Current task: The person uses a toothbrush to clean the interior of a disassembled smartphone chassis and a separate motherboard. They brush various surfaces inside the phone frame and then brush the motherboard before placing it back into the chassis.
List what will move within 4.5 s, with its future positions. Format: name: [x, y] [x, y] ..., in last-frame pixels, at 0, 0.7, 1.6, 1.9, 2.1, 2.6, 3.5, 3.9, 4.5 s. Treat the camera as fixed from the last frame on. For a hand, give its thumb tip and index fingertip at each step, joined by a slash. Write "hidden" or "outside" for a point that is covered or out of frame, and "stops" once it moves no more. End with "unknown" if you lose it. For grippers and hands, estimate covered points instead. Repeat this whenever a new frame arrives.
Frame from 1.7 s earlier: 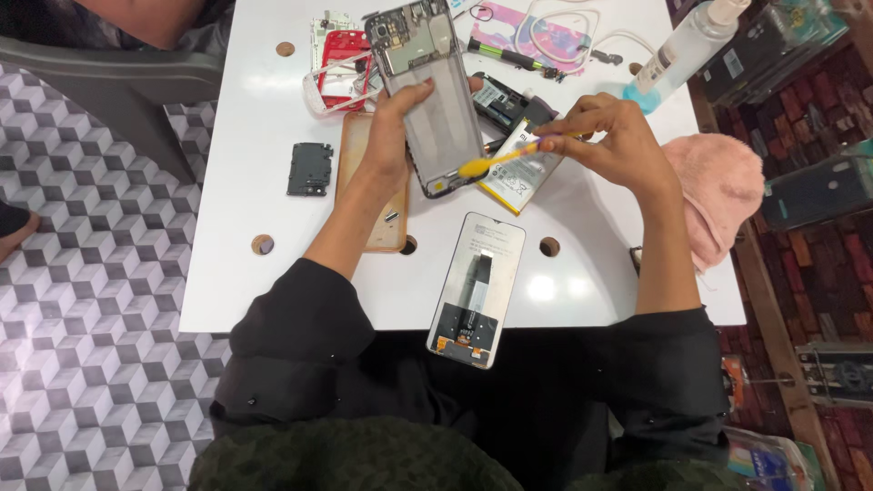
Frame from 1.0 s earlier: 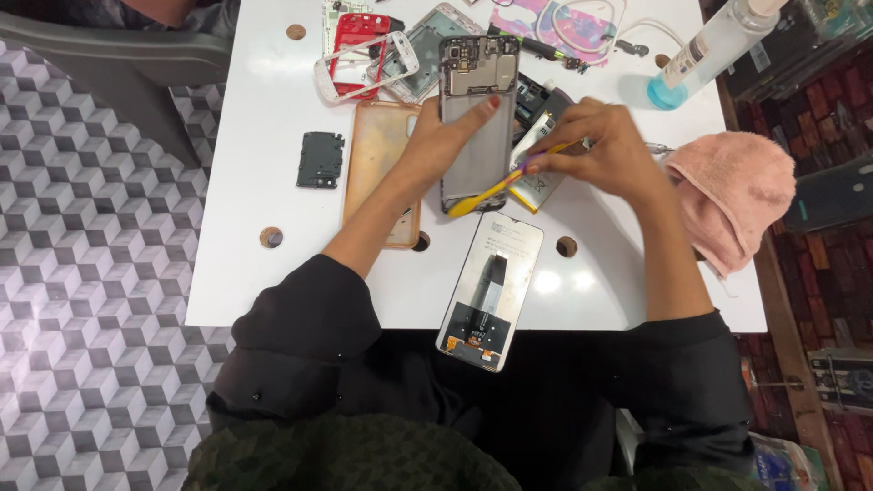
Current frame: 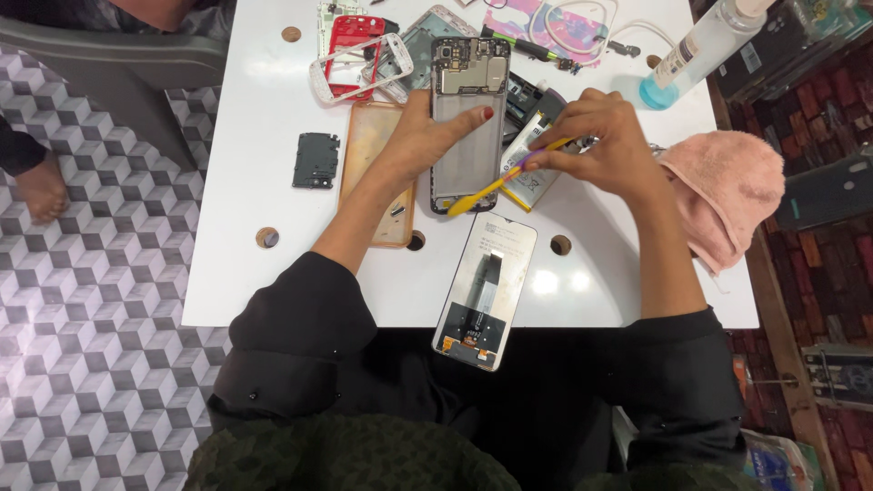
yellow and purple toothbrush: [513, 173] [561, 176] [564, 175] [523, 188] [533, 197] [529, 192] [553, 93] [642, 22] [554, 202]
gray smartphone chassis: [468, 125] [468, 126] [473, 134] [485, 154] [482, 152] [476, 142] [499, 164] [496, 165] [502, 194]
phone motherboard: [471, 67] [460, 61] [468, 65] [485, 89] [485, 85] [472, 73] [504, 108] [503, 105] [525, 132]
left hand: [485, 115]/[465, 90] [471, 97]/[494, 81] [406, 55]/[494, 50] [426, 70]/[502, 55] [424, 68]/[498, 57] [400, 61]/[488, 40] [526, 164]/[534, 90] [513, 159]/[524, 99] [529, 189]/[529, 125]
right hand: [529, 169]/[536, 149] [578, 174]/[579, 147] [580, 172]/[578, 148] [540, 185]/[538, 150] [549, 190]/[550, 161] [547, 185]/[549, 156] [575, 93]/[589, 85] [613, 66]/[616, 55] [514, 139]/[523, 93]

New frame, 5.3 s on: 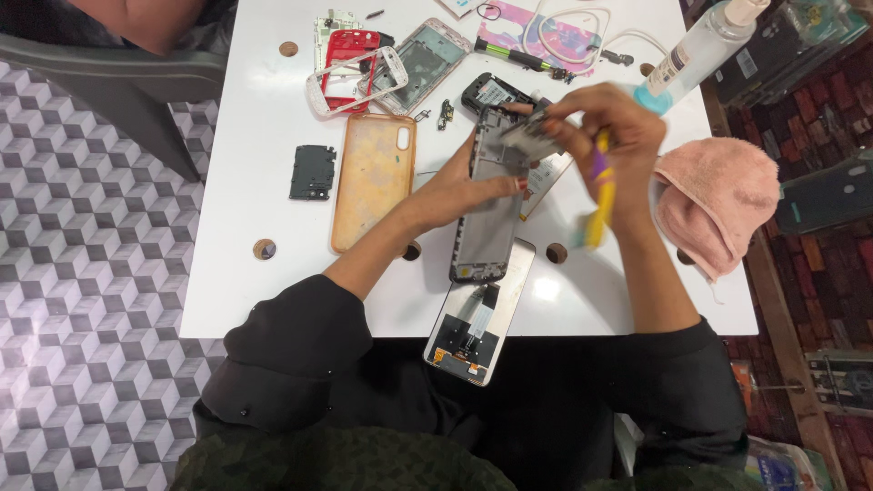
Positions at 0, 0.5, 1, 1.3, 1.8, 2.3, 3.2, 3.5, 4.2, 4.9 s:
yellow and purple toothbrush: [604, 183] [590, 96] [559, 120] [575, 96] [575, 115] [567, 108] [569, 93] [569, 91] [542, 109] [519, 123]
gray smartphone chassis: [491, 196] [482, 169] [476, 165] [473, 159] [472, 161] [465, 153] [464, 157] [462, 156] [474, 169] [473, 166]
phone motherboard: [529, 136] [585, 147] [580, 175] stops
left hand: [520, 185]/[514, 124] [438, 83]/[512, 82] [422, 78]/[501, 79] [420, 74]/[501, 75] [420, 74]/[499, 78] [412, 73]/[491, 74] [411, 72]/[495, 83] [410, 70]/[498, 89] [423, 79]/[507, 87] [419, 80]/[501, 94]
right hand: [543, 125]/[555, 108] [592, 115]/[601, 101] [579, 124]/[575, 108] [589, 101]/[595, 82] [589, 118]/[595, 99] [587, 109]/[592, 91] [585, 96]/[594, 79] [588, 97]/[594, 79] [562, 110]/[569, 90] [544, 128]/[544, 110]

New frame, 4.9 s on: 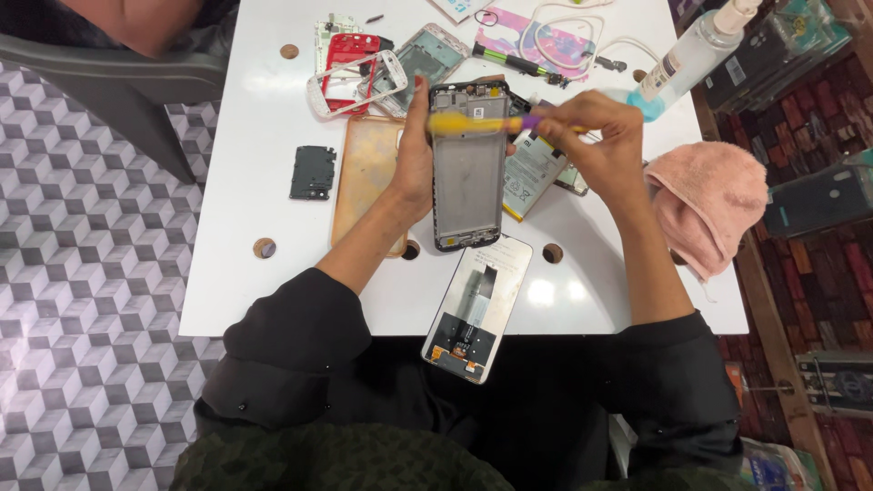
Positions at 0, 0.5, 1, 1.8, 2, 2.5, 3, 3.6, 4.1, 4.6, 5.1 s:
yellow and purple toothbrush: [514, 124] [530, 107] [512, 133] [527, 102] [506, 137] [526, 102] [512, 128] [513, 124] [524, 101] [526, 101] [531, 118]
left hand: [416, 81]/[497, 96] [415, 80]/[501, 96] [419, 83]/[500, 100] [417, 80]/[494, 76] [412, 76]/[492, 70] [416, 76]/[494, 71] [414, 78]/[494, 74] [414, 77]/[494, 74] [418, 75]/[496, 75] [415, 75]/[496, 75] [406, 76]/[486, 70]
right hand: [540, 130]/[539, 112] [553, 113]/[558, 97] [538, 135]/[539, 118] [551, 108]/[558, 98] [534, 140]/[539, 126] [550, 109]/[558, 99] [540, 131]/[546, 117] [541, 128]/[544, 116] [551, 108]/[556, 100] [553, 107]/[559, 99] [556, 123]/[561, 112]

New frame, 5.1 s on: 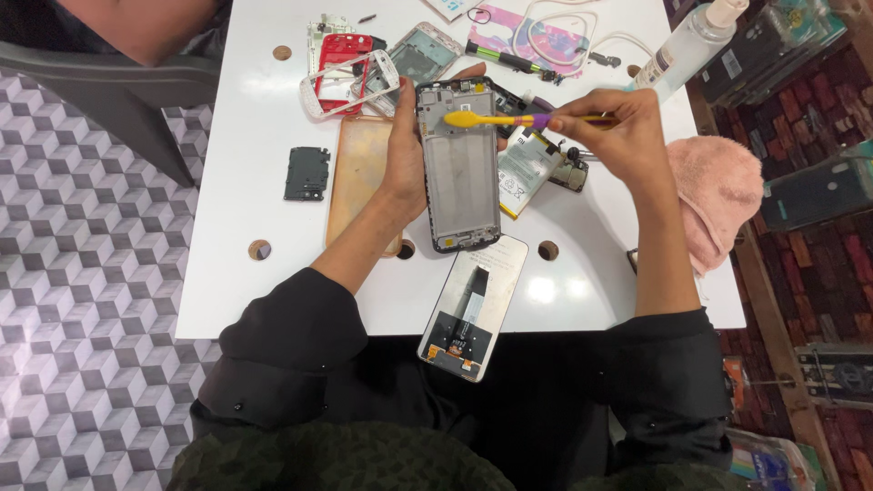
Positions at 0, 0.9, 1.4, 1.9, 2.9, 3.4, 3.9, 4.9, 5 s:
yellow and purple toothbrush: [527, 120] [533, 112] [534, 96] [532, 99] [512, 99] [500, 117] [502, 114] [490, 142] [503, 107]
gray smartphone chassis: [458, 165] [444, 148] [446, 152] [445, 154] [450, 161] [445, 151] stops
left hand: [401, 81]/[480, 73] [376, 70]/[454, 48] [379, 68]/[461, 51] [385, 63]/[468, 51] [395, 77]/[470, 66] [379, 70]/[454, 57] [374, 72]/[446, 54] [378, 67]/[458, 53] [381, 69]/[460, 52]
right hand: [551, 124]/[556, 113] [558, 119]/[565, 110] [564, 98]/[569, 92] [559, 101]/[562, 92] [539, 105]/[546, 98] [529, 118]/[537, 108] [530, 119]/[538, 112] [517, 144]/[523, 129] [536, 112]/[538, 109]

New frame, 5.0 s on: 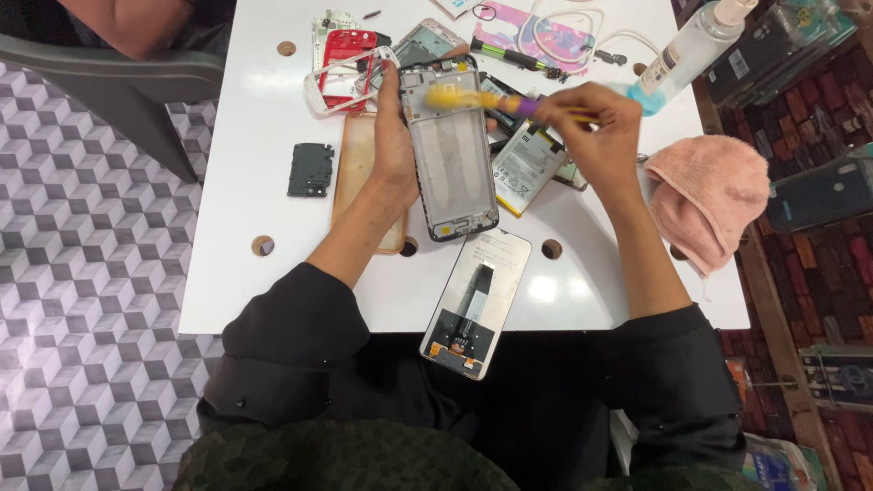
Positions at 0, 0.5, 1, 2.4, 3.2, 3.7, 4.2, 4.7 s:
yellow and purple toothbrush: [509, 104] [506, 113] [499, 145] [496, 130] [505, 120] [531, 106] [539, 139] [506, 184]
gray smartphone chassis: [449, 147] [450, 147] [445, 141] [443, 146] [428, 130] [431, 133] [420, 125] [424, 127]
left hand: [385, 63]/[466, 47] [384, 62]/[464, 49] [378, 55]/[464, 40] [385, 54]/[469, 42] [359, 49]/[452, 48] [366, 55]/[454, 53] [346, 52]/[443, 50] [343, 57]/[438, 50]
right hand: [542, 109]/[544, 105] [537, 114]/[543, 106] [525, 145]/[533, 129] [525, 132]/[531, 124] [537, 120]/[541, 118] [562, 108]/[572, 100] [564, 136]/[572, 110] [533, 175]/[533, 153]

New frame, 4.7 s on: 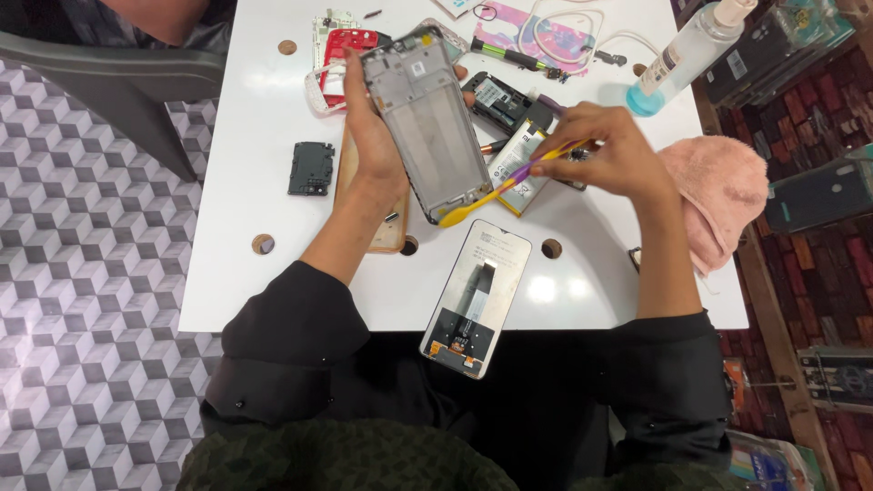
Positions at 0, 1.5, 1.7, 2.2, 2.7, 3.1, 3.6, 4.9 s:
yellow and purple toothbrush: [509, 184] [514, 167] [520, 159] [529, 156] [541, 150] [512, 163] [485, 182] [477, 156]
left hand: [347, 56]/[442, 49] [352, 61]/[435, 54] [348, 60]/[436, 55] [348, 56]/[443, 56] [341, 56]/[424, 44] [342, 58]/[429, 48] [335, 50]/[426, 44] [370, 54]/[460, 62]
right hand: [536, 176]/[535, 153] [546, 158]/[553, 141] [550, 151]/[557, 130] [560, 149]/[566, 132] [570, 143]/[579, 127] [542, 153]/[547, 134] [510, 175]/[513, 155] [520, 140]/[516, 118]

